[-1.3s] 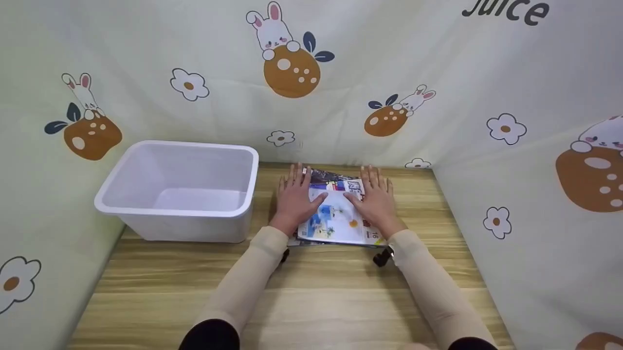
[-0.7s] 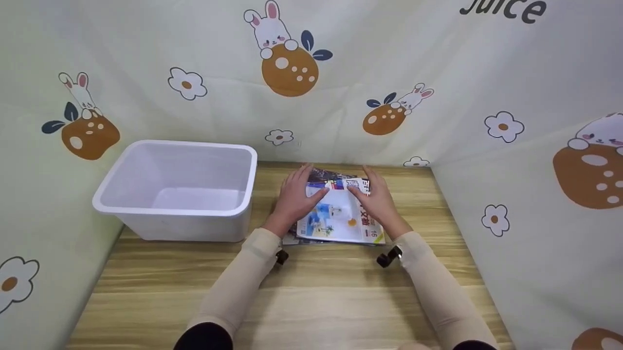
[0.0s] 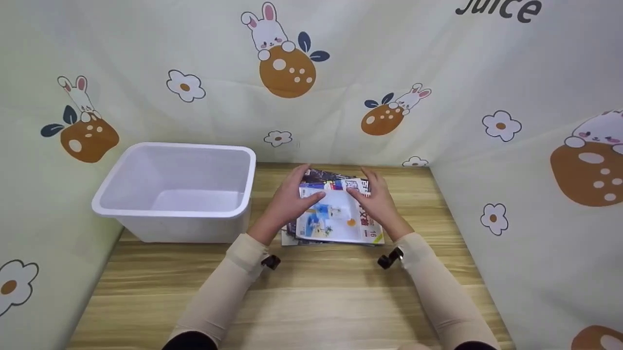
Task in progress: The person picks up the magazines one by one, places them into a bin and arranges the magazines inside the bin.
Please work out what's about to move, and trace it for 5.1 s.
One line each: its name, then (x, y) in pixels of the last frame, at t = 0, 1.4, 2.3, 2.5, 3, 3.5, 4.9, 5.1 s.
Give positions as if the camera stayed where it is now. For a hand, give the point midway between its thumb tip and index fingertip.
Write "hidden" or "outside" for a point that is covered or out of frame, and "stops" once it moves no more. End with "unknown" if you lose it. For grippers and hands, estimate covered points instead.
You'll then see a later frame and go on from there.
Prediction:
left hand: (314, 181) (225, 186) (151, 183) (141, 184) (128, 186) stops
right hand: (350, 181) (355, 190) (363, 193) (364, 195) (366, 197) (369, 205) (362, 205) (363, 203)

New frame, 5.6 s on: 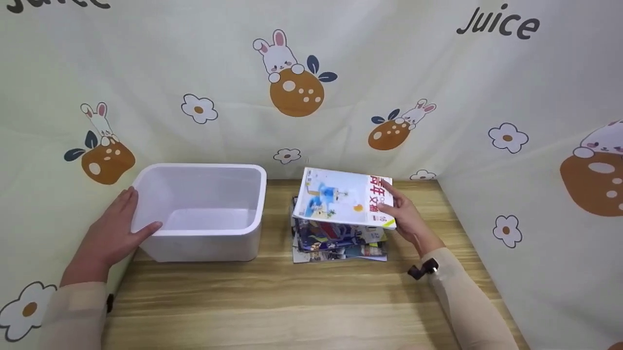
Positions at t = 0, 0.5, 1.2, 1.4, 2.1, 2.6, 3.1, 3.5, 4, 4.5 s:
white magazine with red title: (345, 198) (319, 177) (279, 180) (266, 180) (229, 190) (213, 193) (198, 195) (187, 198) (206, 205) (203, 209)
right hand: (376, 194) (354, 173) (313, 170) (300, 172) (261, 175) (242, 176) (226, 179) (220, 180) (218, 181) (212, 187)

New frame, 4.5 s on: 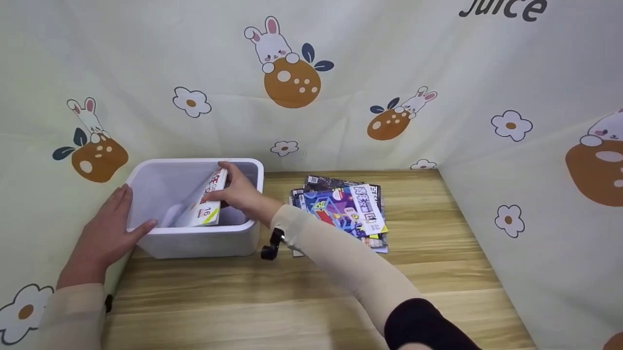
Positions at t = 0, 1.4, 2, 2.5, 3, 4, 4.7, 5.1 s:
right hand: (208, 183) (340, 198) (357, 206) (356, 209) (356, 209) (364, 209) stops

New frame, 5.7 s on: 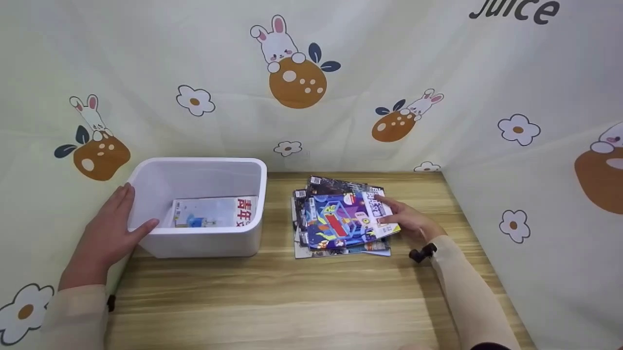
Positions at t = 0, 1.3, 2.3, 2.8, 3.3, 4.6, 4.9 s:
purple cartoon magazine: (350, 218) (316, 179) (256, 177) (236, 186) (222, 187) (196, 195) (194, 194)
right hand: (373, 211) (349, 177) (292, 170) (273, 176) (258, 174) (223, 178) (220, 178)

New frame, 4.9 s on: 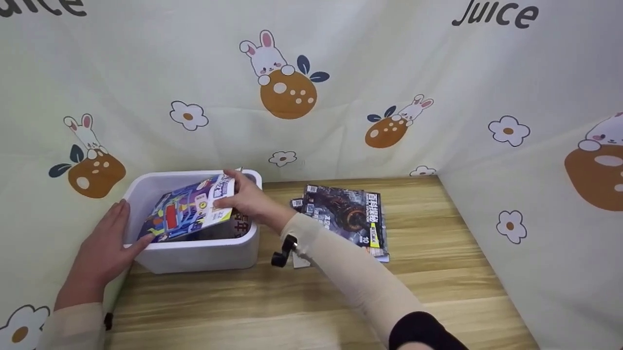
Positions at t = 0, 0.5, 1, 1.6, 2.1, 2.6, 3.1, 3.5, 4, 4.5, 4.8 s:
purple cartoon magazine: (190, 208) (188, 212) (192, 218) (208, 226) stops
right hand: (215, 191) (209, 193) (205, 199) (208, 191) (289, 197) (346, 203) (367, 209) (367, 210) (360, 215) stops

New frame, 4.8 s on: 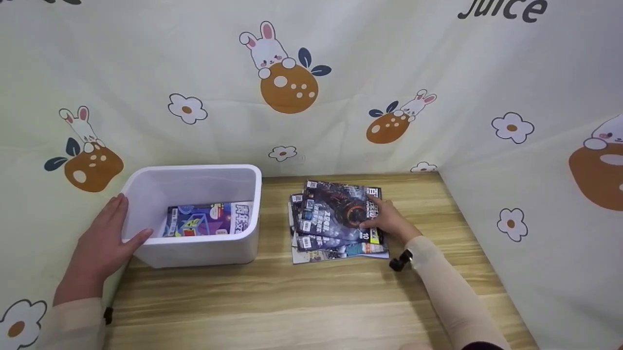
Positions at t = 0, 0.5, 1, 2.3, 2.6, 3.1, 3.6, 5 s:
dark sci-fi magazine: (341, 211) (341, 209) (340, 208) (336, 198) (334, 195) (329, 190) (318, 186) (261, 189)
right hand: (359, 212) (358, 209) (358, 206) (360, 198) (358, 194) (355, 189) (346, 183) (291, 184)

